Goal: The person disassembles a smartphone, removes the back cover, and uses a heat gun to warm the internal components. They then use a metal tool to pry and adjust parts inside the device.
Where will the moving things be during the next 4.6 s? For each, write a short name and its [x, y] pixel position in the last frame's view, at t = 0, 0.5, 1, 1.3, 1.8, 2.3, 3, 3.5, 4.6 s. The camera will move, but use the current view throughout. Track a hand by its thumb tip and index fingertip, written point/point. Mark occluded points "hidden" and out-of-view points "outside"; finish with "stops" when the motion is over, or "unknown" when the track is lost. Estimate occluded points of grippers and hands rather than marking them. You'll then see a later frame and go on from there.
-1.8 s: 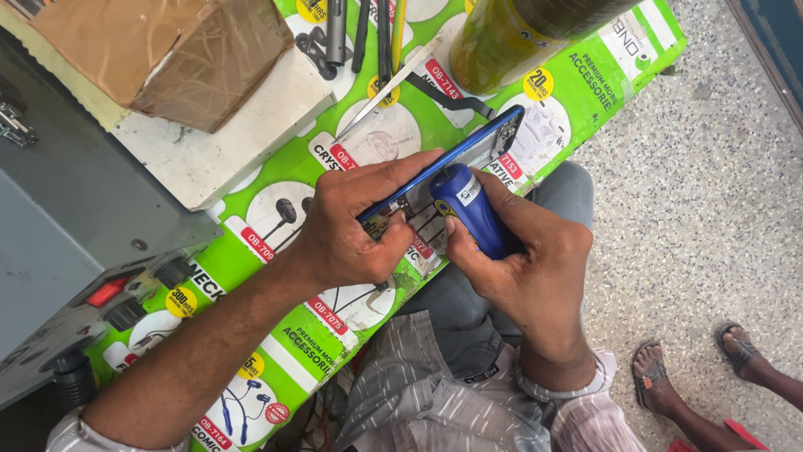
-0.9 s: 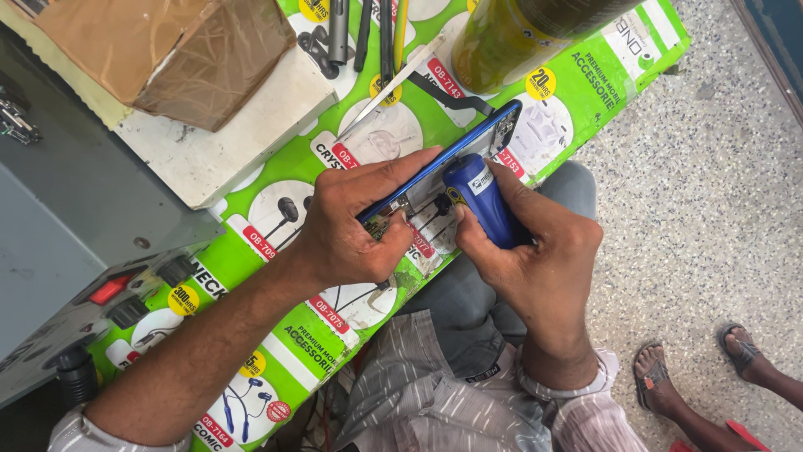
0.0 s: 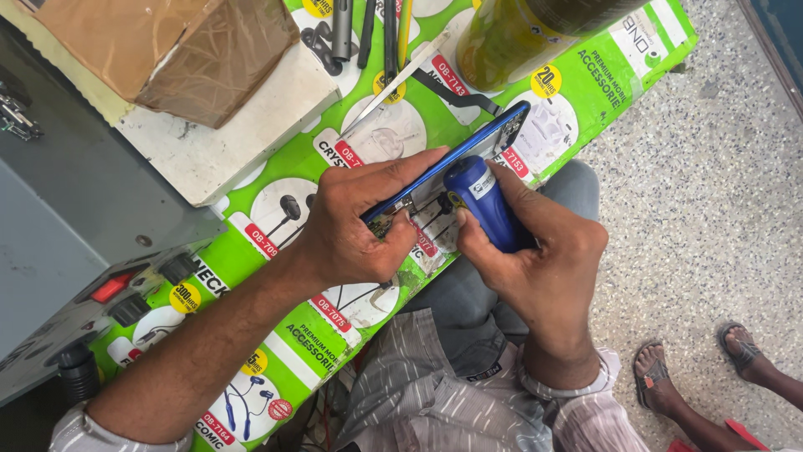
right hand: [466, 213]/[497, 164] [478, 205]/[511, 155] [474, 208]/[509, 157] [465, 214]/[496, 166] [467, 214]/[495, 164] [459, 214]/[486, 166] [459, 213]/[489, 163] [456, 217]/[482, 168] [452, 217]/[480, 170]

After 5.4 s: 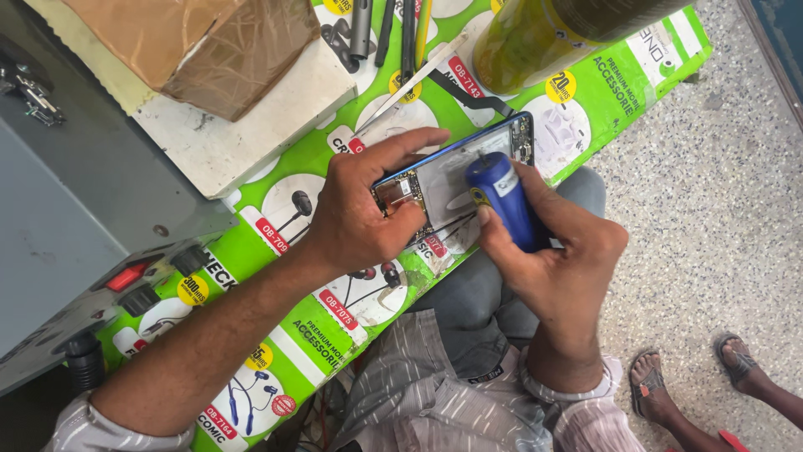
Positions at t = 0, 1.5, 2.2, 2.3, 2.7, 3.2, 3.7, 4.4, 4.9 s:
opened blue smartphone: [455, 177] hidden [410, 180] [387, 202] [367, 237] [375, 233] [378, 234] [374, 240] [385, 233]
blue handheld rotary tool: [506, 202] [515, 234] [504, 239] [499, 246] [492, 260] [489, 258] [484, 259] [476, 266] [471, 269]
right hand: [490, 210]/[524, 163] [491, 252]/[489, 208] [450, 262]/[461, 208] [449, 269]/[459, 218] [451, 283]/[455, 242] [449, 282]/[452, 241] [449, 288]/[452, 245] [436, 300]/[436, 252] [430, 304]/[428, 253]

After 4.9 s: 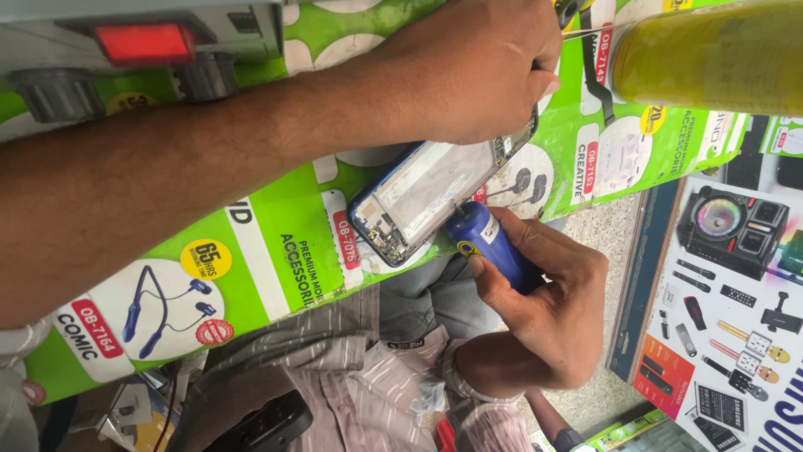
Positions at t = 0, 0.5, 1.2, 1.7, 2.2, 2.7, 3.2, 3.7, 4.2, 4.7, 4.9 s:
opened blue smartphone: [448, 169] [443, 170] [444, 169] [446, 179] [442, 192] [453, 245] [456, 236] [431, 193] [426, 205] [459, 207] [476, 189]
blue handheld rotary tool: [493, 247] [490, 245] [454, 275] [480, 260] [473, 284] [617, 189] [681, 162] [796, 114] stops
left hand: [542, 86]/[524, 87] [540, 92]/[525, 91] [544, 90]/[530, 88] [539, 95]/[520, 100] [532, 110]/[522, 107] [549, 168]/[532, 166] [561, 176]/[546, 153] [527, 133]/[553, 106] [536, 139]/[549, 114] [568, 140]/[571, 117] [579, 130]/[555, 110]
right hand: [479, 268]/[491, 216] [474, 261]/[495, 212] [444, 297]/[458, 236] [455, 279]/[483, 226] [469, 305]/[476, 250] [590, 200]/[651, 173] [586, 8]/outside [539, 129]/[677, 55] [536, 138]/[614, 127] [647, 179]/outside outside

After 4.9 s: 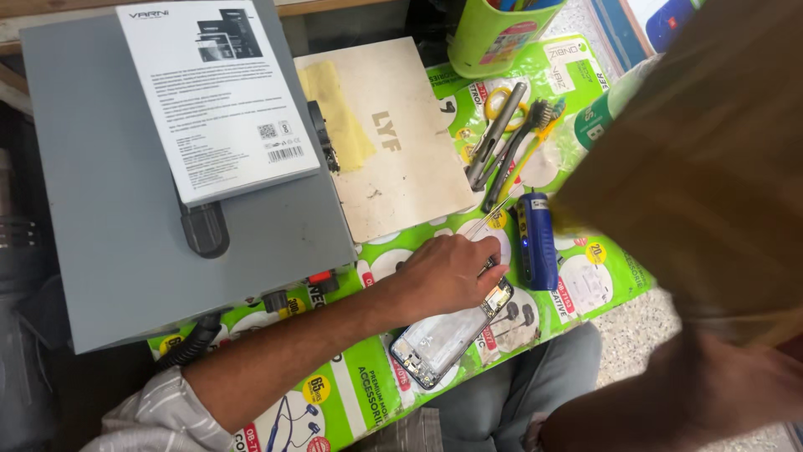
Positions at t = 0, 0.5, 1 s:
taped brown cardboard box: [703, 176] [518, 109] [412, 91]
right hand: [664, 281]/[712, 255] [514, 218]/[556, 142] [429, 241]/[505, 108]

